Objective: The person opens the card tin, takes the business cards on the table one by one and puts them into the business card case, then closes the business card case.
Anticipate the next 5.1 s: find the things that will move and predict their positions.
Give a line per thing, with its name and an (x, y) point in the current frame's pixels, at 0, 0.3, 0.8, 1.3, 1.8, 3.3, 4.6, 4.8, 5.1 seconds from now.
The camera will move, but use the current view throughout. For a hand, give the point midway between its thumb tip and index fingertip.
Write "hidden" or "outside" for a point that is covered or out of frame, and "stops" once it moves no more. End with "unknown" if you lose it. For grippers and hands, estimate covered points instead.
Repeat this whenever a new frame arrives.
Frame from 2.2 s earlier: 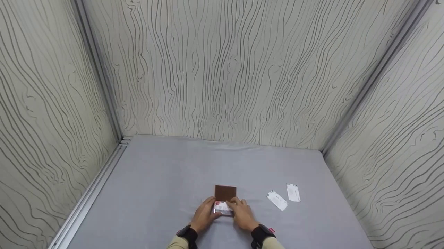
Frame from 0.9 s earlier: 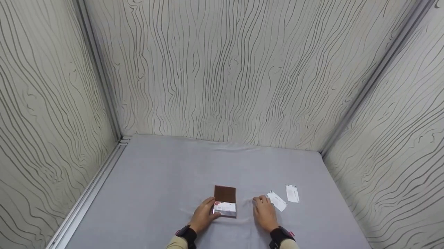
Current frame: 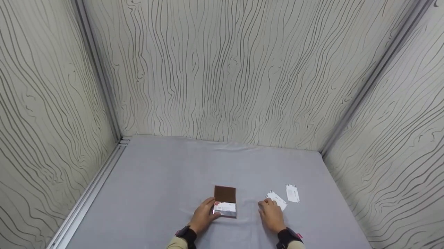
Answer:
white business card: (277, 201) (276, 199) (275, 201) (274, 203) (271, 202) (228, 198) (223, 205) stops
right hand: (264, 212) (272, 210) (282, 212) (283, 211) (281, 207) (240, 200) (232, 211) stops

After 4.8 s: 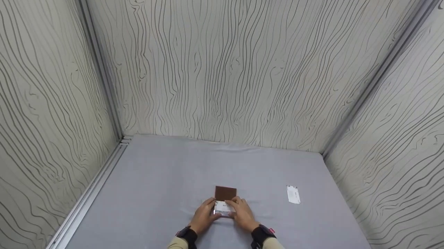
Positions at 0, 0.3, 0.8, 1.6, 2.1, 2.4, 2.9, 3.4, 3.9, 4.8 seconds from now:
right hand: (233, 213) (233, 213) (233, 213) (262, 201) (290, 202) (295, 208) (297, 211) (295, 210) (299, 208) (297, 207)

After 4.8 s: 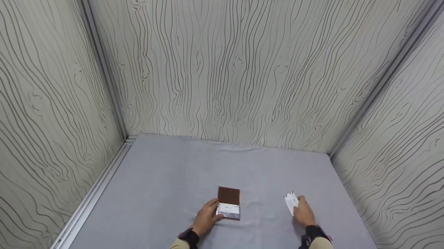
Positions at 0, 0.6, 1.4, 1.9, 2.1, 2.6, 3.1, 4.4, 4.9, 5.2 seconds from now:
white business card: (292, 203) (273, 198) (250, 198) (236, 197) (232, 198) (229, 203) (227, 207) stops
right hand: (302, 209) (284, 202) (261, 201) (248, 200) (244, 200) (241, 205) (237, 211) (237, 211) (239, 203) (243, 199)

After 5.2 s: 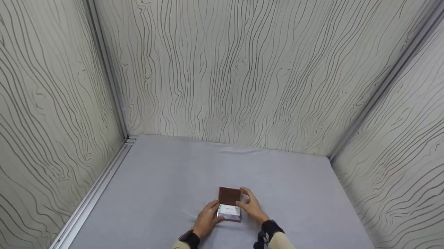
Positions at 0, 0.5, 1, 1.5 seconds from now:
right hand: (244, 201) (245, 199) (243, 211) (242, 214)

